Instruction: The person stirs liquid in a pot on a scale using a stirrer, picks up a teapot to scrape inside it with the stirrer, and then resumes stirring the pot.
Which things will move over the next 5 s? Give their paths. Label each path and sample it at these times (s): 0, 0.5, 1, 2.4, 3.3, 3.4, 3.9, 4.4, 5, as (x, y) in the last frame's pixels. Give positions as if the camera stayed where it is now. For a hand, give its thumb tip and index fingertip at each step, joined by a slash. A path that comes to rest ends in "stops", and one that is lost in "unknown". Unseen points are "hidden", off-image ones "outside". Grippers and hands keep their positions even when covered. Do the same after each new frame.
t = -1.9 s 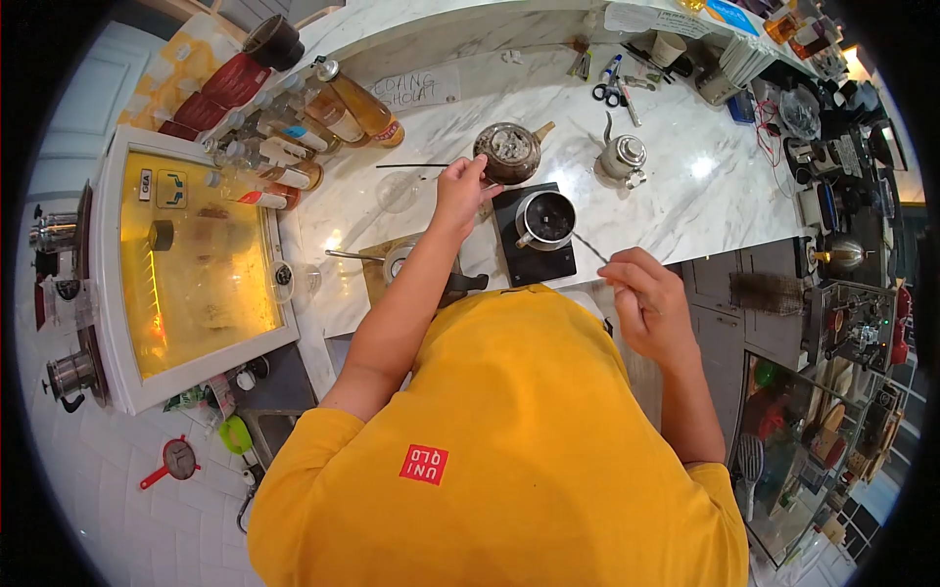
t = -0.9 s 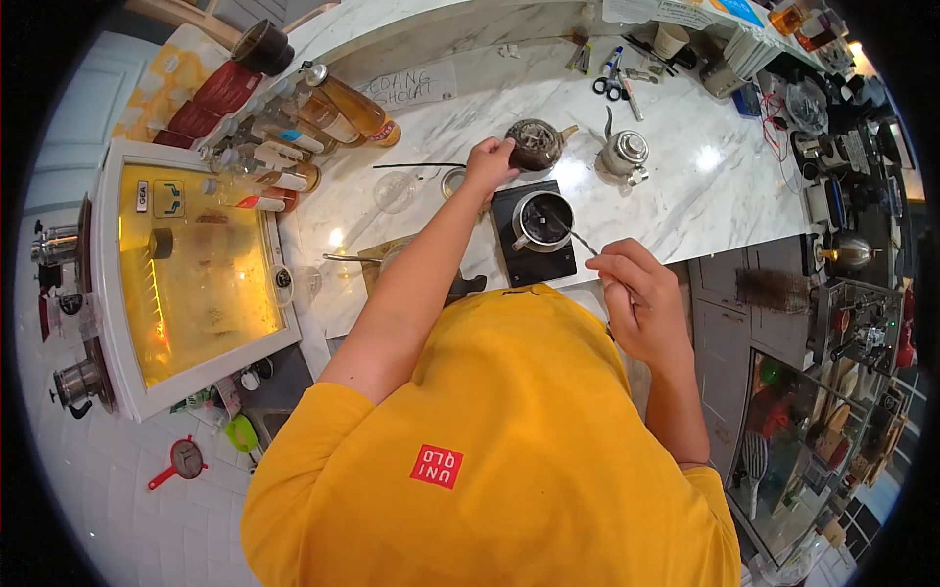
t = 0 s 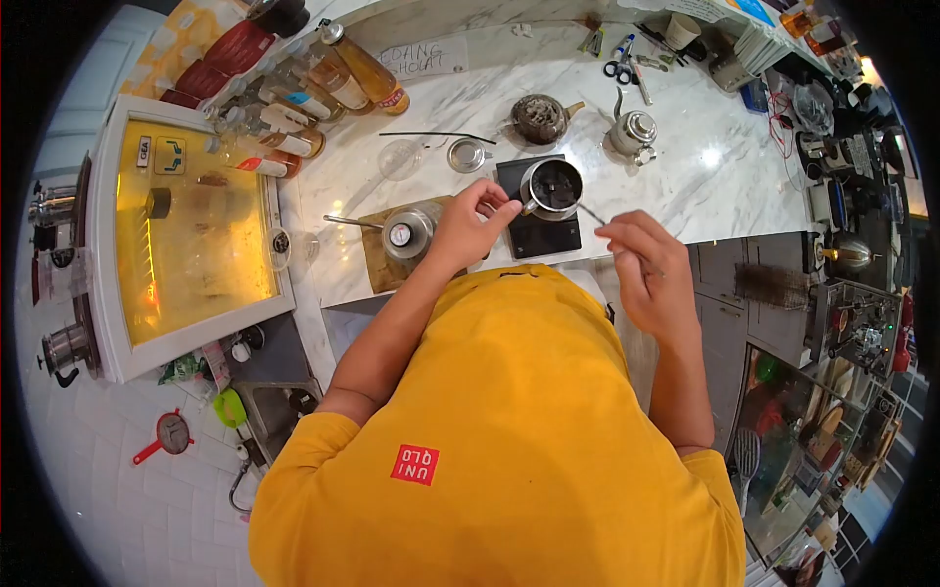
long metal bar spoon (stirrer): (601, 222) (616, 221) (624, 218) (628, 229) (632, 233) (631, 223) (631, 226) (637, 215) (637, 214)
left hand: (518, 208)/(505, 203) (533, 203)/(522, 205) (528, 199)/(520, 213) stops
right hand: (628, 246)/(609, 235) (645, 243)/(629, 236) (648, 232)/(634, 228) (651, 237)/(636, 237) (656, 245)/(642, 242) (653, 235)/(637, 232) (653, 238)/(638, 236) (658, 228)/(642, 226) (662, 226)/(645, 224)

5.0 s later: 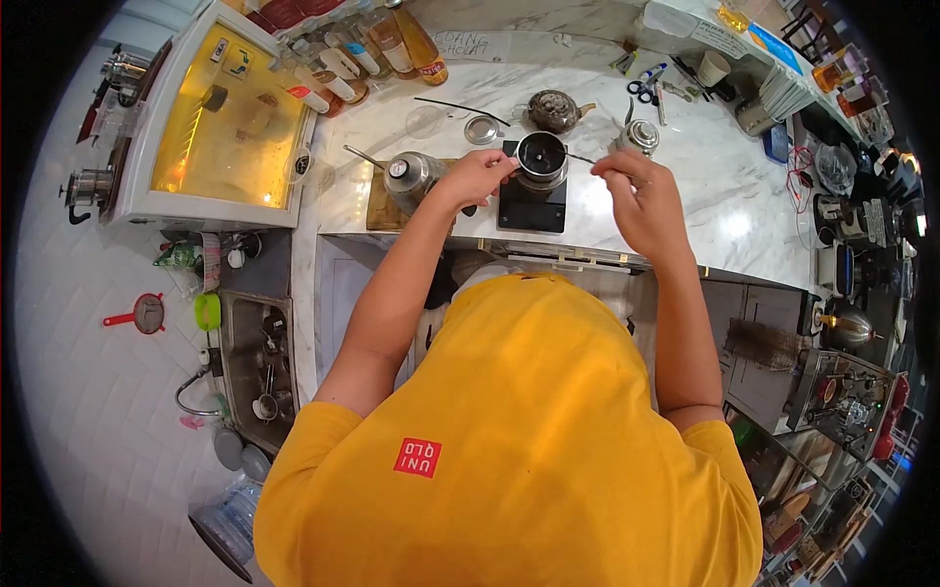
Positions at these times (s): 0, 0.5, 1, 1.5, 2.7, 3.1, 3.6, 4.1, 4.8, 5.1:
long metal bar spoon (stirrer): (592, 161) (576, 174) (594, 168) (580, 173) (576, 172) (563, 163) (569, 169) (551, 169) stops
right hand: (614, 175)/(600, 174) (595, 185)/(583, 186) (612, 182)/(599, 180) (600, 184)/(587, 183) (593, 183)/(582, 182) (578, 182)/(567, 177) (582, 202)/(573, 189) (563, 194)/(552, 184) stops

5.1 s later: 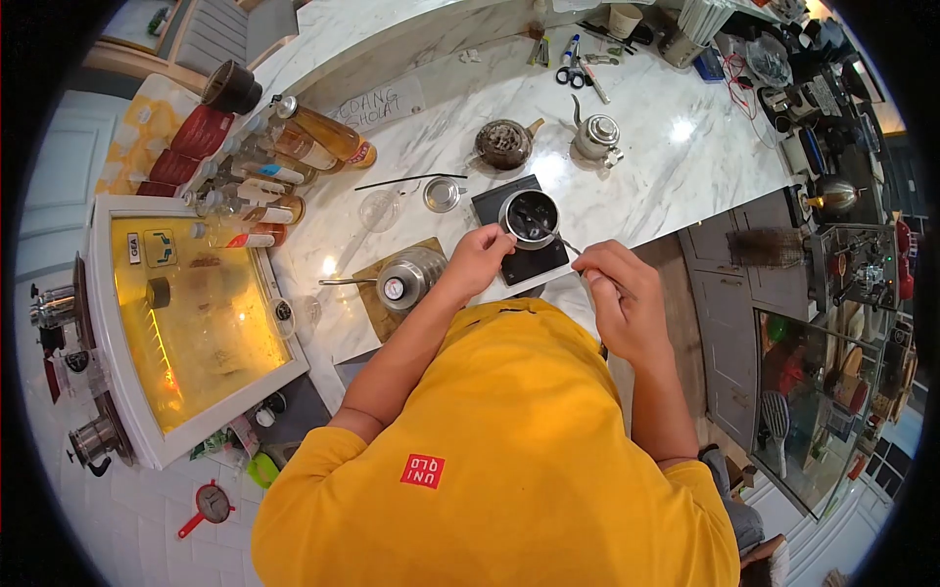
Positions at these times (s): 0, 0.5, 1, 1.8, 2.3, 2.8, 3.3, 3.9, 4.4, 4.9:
round glass teapot with coffee grounds: (502, 144) (502, 144) (502, 144) (502, 144) (502, 144) (502, 144) (501, 143) (489, 139) (475, 145) (451, 166)
long metal bar spoon (stirrer): (579, 252) (589, 242) (575, 251) (593, 250) (626, 236) (625, 180) (579, 132) (563, 131) (578, 174) (580, 221)
left hand: (511, 238)/(512, 250) (511, 240)/(510, 251) (512, 240)/(508, 252) (512, 240)/(507, 253) (509, 241)/(506, 246) (473, 194)/(468, 194) (485, 158)/(469, 154) (467, 150)/(468, 160) (436, 180)/(440, 190) (419, 215)/(419, 227)
right hand: (599, 275)/(585, 269) (614, 270)/(602, 262) (595, 272)/(580, 269) (601, 255)/(592, 250) (660, 240)/(635, 237) (681, 184)/(647, 183) (598, 128)/(577, 134) (570, 127)/(560, 132) (587, 177)/(580, 175) (597, 224)/(581, 226)

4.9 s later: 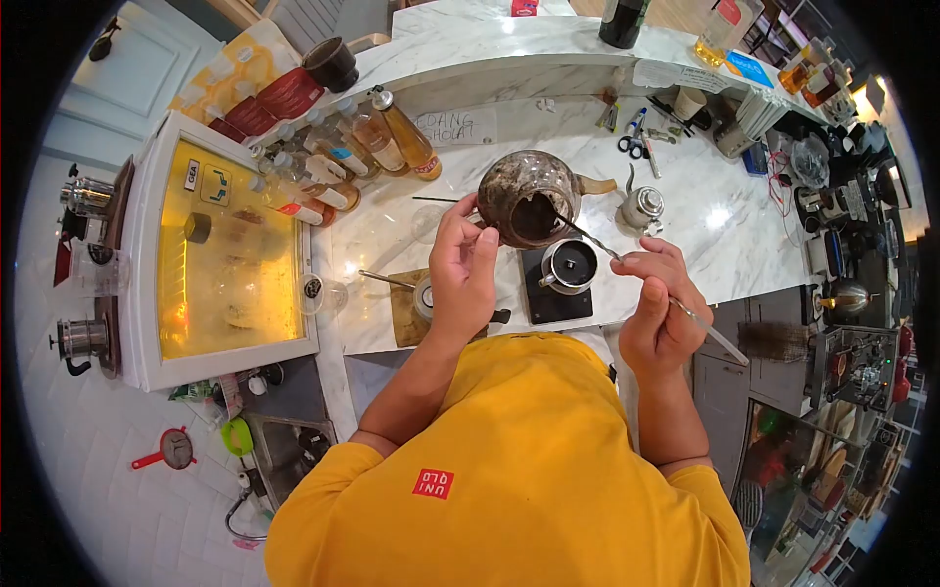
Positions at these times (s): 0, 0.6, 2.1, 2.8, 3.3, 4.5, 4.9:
round glass teapot with coffee grounds: (529, 198) (541, 197) (553, 198) (538, 189) (541, 189) (528, 220) (523, 223)
long metal bar spoon (stirrer): (632, 266) (645, 266) (648, 253) (601, 266) (625, 231) (636, 297) (625, 298)
left hand: (489, 232)/(485, 242) (505, 228)/(497, 237) (501, 217)/(506, 229) (482, 217)/(488, 226) (495, 210)/(501, 220) (488, 238)/(492, 248) (485, 241)/(488, 249)
right hand: (645, 270)/(631, 271) (676, 271)/(647, 258) (664, 252)/(635, 243) (592, 267)/(590, 259) (664, 236)/(631, 230) (654, 303)/(638, 297) (636, 301)/(625, 297)

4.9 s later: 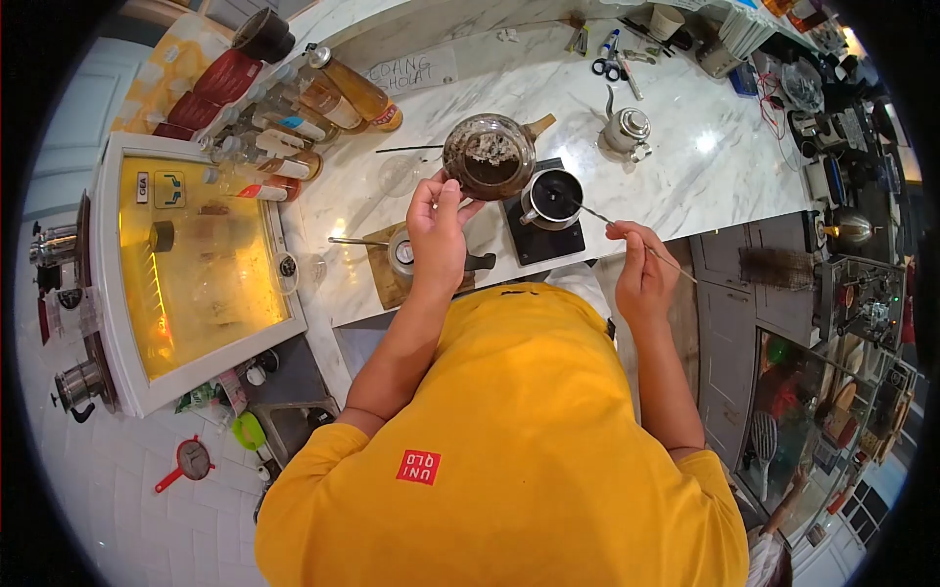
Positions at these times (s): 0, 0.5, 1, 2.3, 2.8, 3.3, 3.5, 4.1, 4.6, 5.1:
round glass teapot with coffee grounds: (489, 157) (491, 152) (492, 151) (500, 161) (506, 162) (507, 162) (505, 167) (500, 183) (502, 193) (503, 201)
long metal bar spoon (stirrer): (618, 229) (615, 231) (618, 227) (629, 212) (627, 209) (627, 218) (633, 215) (630, 214) (621, 224) (639, 223)
left hand: (450, 183)/(455, 192) (452, 176)/(457, 186) (453, 175)/(458, 187) (467, 196)/(475, 208) (474, 198)/(481, 211) (477, 198)/(484, 212) (474, 204)/(481, 218) (469, 222)/(479, 239) (471, 233)/(480, 244) (470, 240)/(479, 253)
right hand: (631, 233)/(618, 228) (627, 239)/(618, 235) (621, 229)/(612, 228) (631, 214)/(628, 212) (626, 216)/(624, 211) (627, 219)/(626, 217) (631, 215)/(630, 213) (636, 216)/(632, 218) (619, 229)/(621, 225) (648, 225)/(639, 221)

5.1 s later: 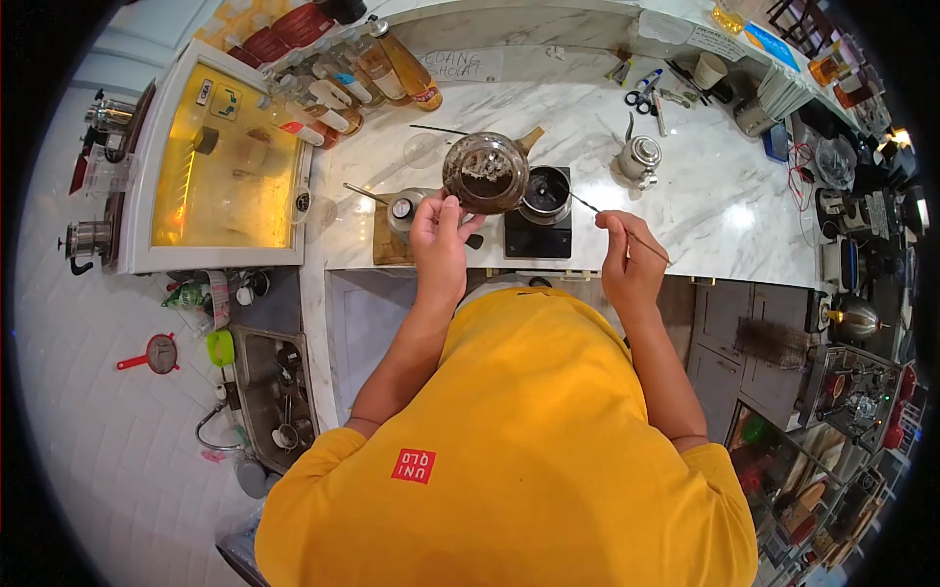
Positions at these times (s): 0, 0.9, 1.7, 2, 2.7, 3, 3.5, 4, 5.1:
round glass teapot with coffee grounds: (486, 173) (482, 170) (479, 171) (478, 173) (477, 181) (472, 186) (473, 186) (473, 185) (481, 170)
long metal bar spoon (stirrer): (605, 217) (610, 212) (597, 212) (594, 213) (591, 215) (590, 219) (592, 219) (590, 222) (629, 237)
left hand: (449, 199)/(454, 212) (448, 198)/(453, 211) (447, 199)/(449, 213) (446, 202)/(449, 217) (438, 208)/(446, 219) (434, 212)/(442, 223) (437, 215)/(445, 224) (440, 216)/(446, 226) (441, 196)/(444, 206)
right hand: (614, 220)/(607, 217) (621, 210)/(608, 210) (599, 217)/(597, 216) (597, 218)/(595, 216) (593, 217)/(591, 215) (592, 220)/(590, 218) (594, 223)/(593, 221) (594, 227)/(589, 223) (700, 301)/(667, 261)

